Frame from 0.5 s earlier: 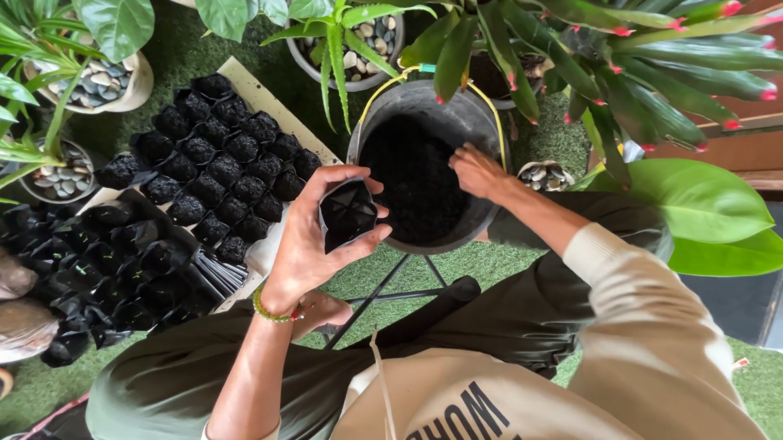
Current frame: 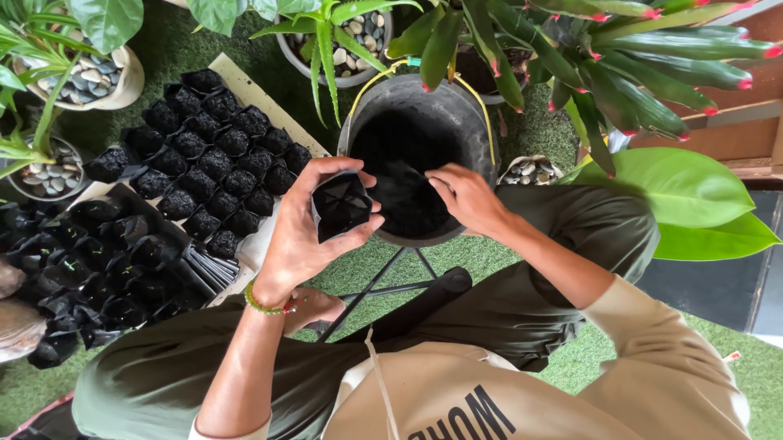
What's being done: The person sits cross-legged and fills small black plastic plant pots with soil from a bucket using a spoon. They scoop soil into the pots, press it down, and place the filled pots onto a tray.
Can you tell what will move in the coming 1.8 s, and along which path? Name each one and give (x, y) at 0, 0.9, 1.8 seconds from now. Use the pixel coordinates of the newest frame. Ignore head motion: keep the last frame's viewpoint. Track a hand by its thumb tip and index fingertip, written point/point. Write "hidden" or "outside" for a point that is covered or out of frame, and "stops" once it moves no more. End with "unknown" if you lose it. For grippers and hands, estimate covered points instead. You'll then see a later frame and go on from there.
small black plastic plant pot: (341, 204) (356, 196) (369, 184)
metal spoon: hidden (462, 179) (418, 182)
left hand: (378, 227)/(362, 166) (389, 220)/(376, 163) (396, 206)/(383, 155)
right hand: (432, 181)/(425, 179) (477, 183)/(474, 180) (442, 166)/(434, 175)

